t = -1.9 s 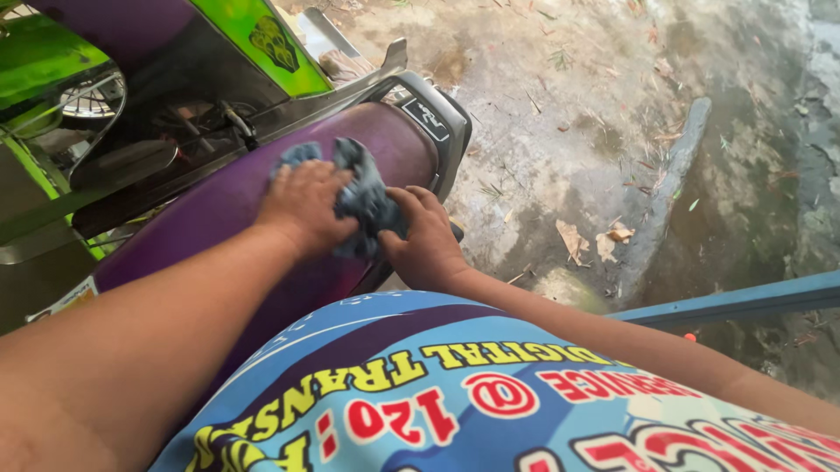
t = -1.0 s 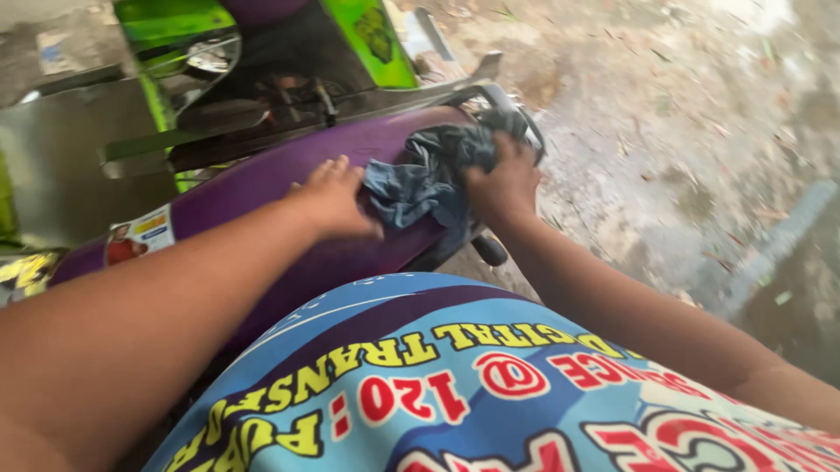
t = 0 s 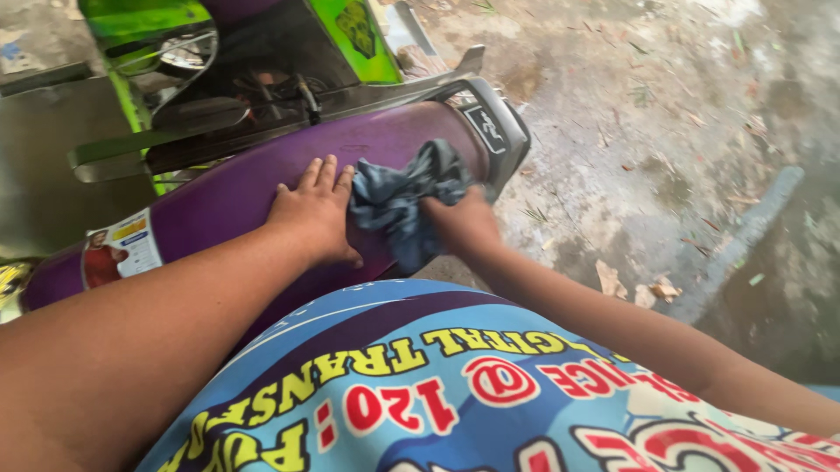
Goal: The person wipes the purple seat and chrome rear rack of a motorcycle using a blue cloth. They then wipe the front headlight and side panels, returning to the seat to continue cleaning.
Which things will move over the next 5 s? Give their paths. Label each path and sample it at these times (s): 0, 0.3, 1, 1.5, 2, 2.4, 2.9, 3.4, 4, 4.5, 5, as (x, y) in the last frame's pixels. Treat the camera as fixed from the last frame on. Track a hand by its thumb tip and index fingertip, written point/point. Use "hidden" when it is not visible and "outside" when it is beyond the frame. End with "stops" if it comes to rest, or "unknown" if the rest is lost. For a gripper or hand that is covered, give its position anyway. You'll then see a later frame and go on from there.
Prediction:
blue cloth: (409, 199) (394, 214) (326, 102) (344, 115) (355, 127) (430, 114) (359, 91) (414, 117) (361, 138) (428, 149) (347, 193)
left hand: (356, 271)/(347, 166) (350, 232)/(350, 164) (355, 171)/(356, 116) (417, 152)/(376, 108) (425, 155)/(394, 139) (478, 163)/(452, 94) (372, 99)/(332, 99) (448, 152)/(421, 124) (396, 174)/(356, 146) (471, 211)/(429, 174) (390, 225)/(349, 194)
right hand: (423, 203)/(461, 200) (401, 203)/(402, 221) (404, 231)/(393, 226) (481, 221)/(472, 220) (528, 209)/(517, 208) (526, 199)/(515, 198) (508, 178)/(499, 176) (505, 118)/(506, 100) (505, 137)/(486, 117) (510, 149)/(486, 114) (511, 155)/(487, 124)

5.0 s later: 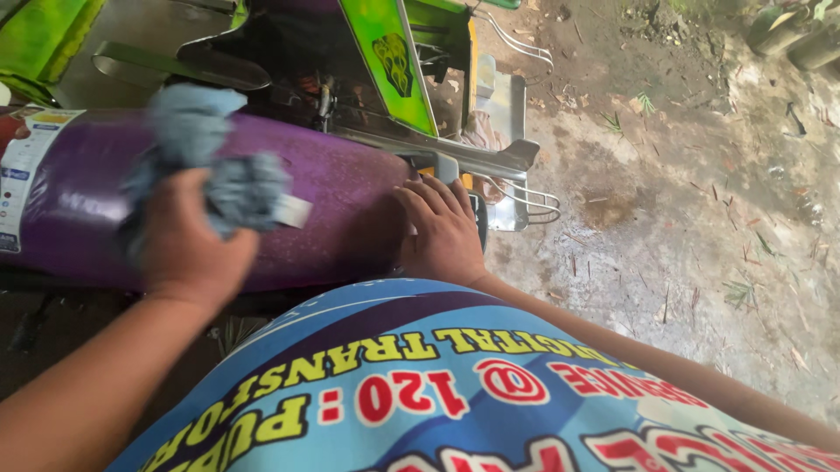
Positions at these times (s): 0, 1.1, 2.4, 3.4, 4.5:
blue cloth: (207, 173) (353, 129) (313, 134) (296, 120) (372, 164)
left hand: (245, 229)/(208, 176) (380, 128)/(359, 125) (339, 174)/(332, 133) (322, 126)/(302, 103) (391, 147)/(368, 149)
right hand: (417, 233)/(399, 187) (428, 249)/(427, 221) (412, 245)/(418, 198) (416, 252)/(418, 196) (415, 250)/(425, 182)

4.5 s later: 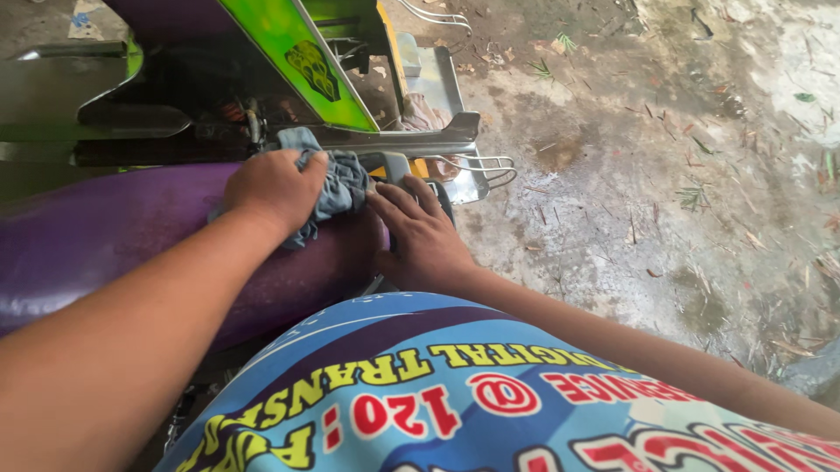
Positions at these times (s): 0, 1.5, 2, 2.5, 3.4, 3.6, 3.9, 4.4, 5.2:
blue cloth: (312, 186) (348, 194) (184, 169) (215, 198) (188, 186) (267, 186) (224, 185) (59, 163) (198, 166)
left hand: (327, 164)/(304, 171) (379, 149)/(354, 149) (178, 162)/(150, 164) (276, 256)/(221, 217) (214, 189)/(183, 172) (304, 202)/(276, 161) (244, 167)/(205, 144) (73, 190)/(42, 175) (211, 195)/(176, 172)
right hand: (382, 261)/(371, 191) (365, 246)/(402, 161) (360, 223)/(347, 164) (314, 266)/(282, 203) (327, 251)/(324, 217) (310, 239)/(319, 200) (310, 230)/(325, 190) (306, 228)/(326, 188) (352, 248)/(346, 214)

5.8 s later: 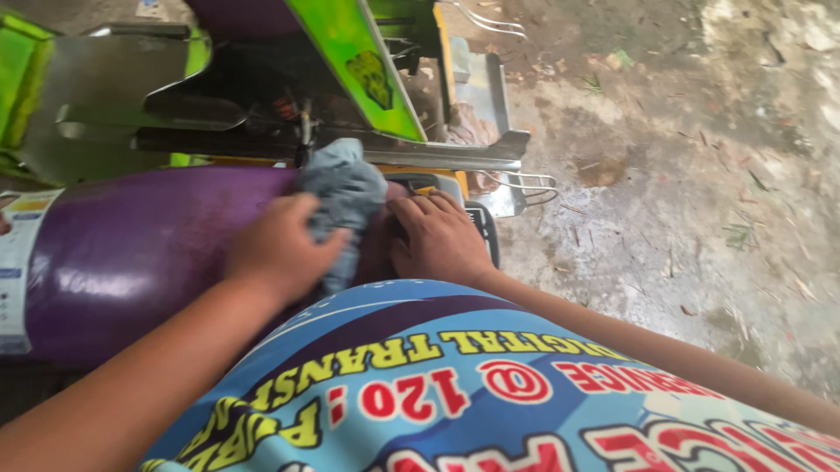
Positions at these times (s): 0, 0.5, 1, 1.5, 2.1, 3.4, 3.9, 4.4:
blue cloth: (335, 203) (333, 209) (244, 171) (346, 194) (232, 182) (337, 213) (262, 218) (249, 208)
left hand: (340, 232)/(310, 208) (352, 262)/(329, 229) (243, 176)/(214, 179) (360, 237)/(332, 212) (237, 191)/(188, 190) (333, 244)/(302, 220) (285, 208)/(261, 158) (249, 203)/(246, 176)
right hand: (399, 247)/(397, 206) (403, 244)/(405, 229) (406, 238)/(406, 227) (404, 238)/(408, 230) (404, 237)/(406, 230) (410, 234)/(401, 199) (406, 234)/(402, 224) (407, 233)/(408, 224)

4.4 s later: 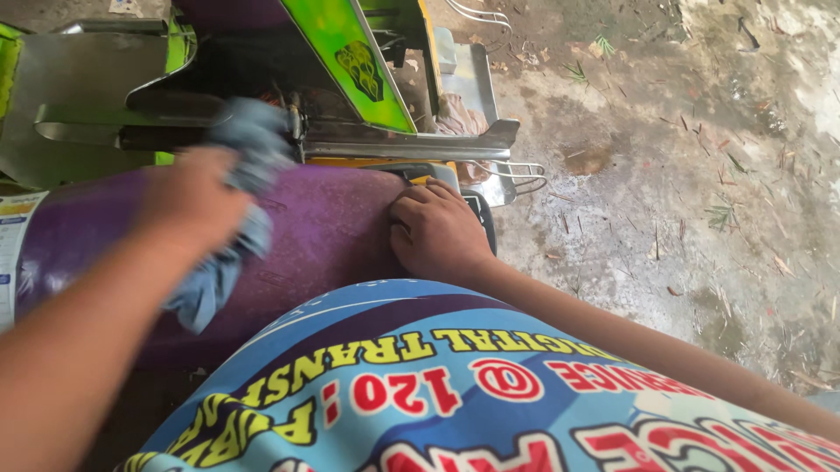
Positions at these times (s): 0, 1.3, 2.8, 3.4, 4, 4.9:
blue cloth: (234, 203) (315, 201) (251, 233) (287, 197) (285, 201) (260, 252)
left hand: (233, 197)/(230, 170) (353, 203)/(322, 174) (314, 263)/(316, 232) (303, 197)/(283, 177) (299, 169)/(276, 168) (290, 279)/(261, 244)

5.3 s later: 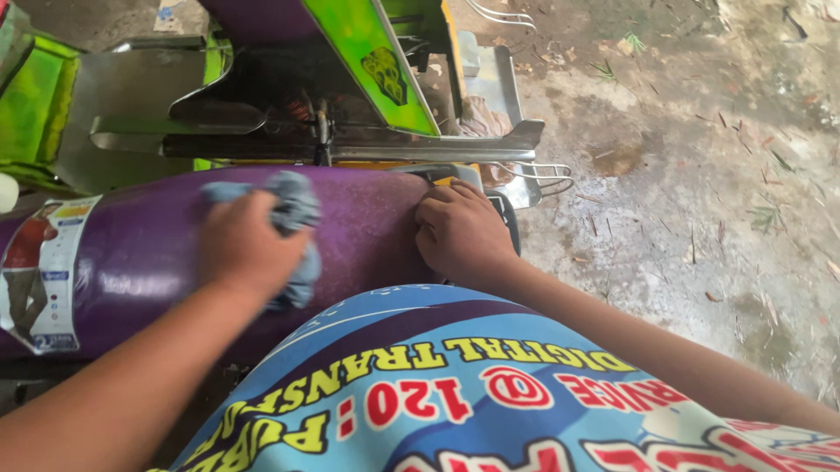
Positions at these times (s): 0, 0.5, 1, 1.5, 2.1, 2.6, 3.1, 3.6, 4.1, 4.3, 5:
blue cloth: (282, 233) (404, 224) (355, 184) (298, 201) (338, 232) (228, 233) (349, 215) (307, 203) (337, 208) (353, 219) (254, 196)
left hand: (307, 228)/(277, 213) (426, 211)/(421, 192) (374, 153)/(350, 141) (322, 165)/(298, 153) (352, 258)/(331, 237) (243, 188)/(213, 185) (366, 200)/(342, 190) (327, 156)/(301, 159) (359, 190)/(336, 170) (372, 230)/(360, 200) (268, 150)/(238, 151)
right hand: (425, 230)/(425, 222) (438, 201)/(442, 178) (436, 206)/(438, 182) (438, 214)/(434, 193) (434, 223)/(435, 212) (438, 221)/(437, 212) (440, 221)/(438, 213) (443, 218)/(443, 211) (437, 206)/(438, 186) (437, 206)/(439, 186) (449, 221)/(438, 208)

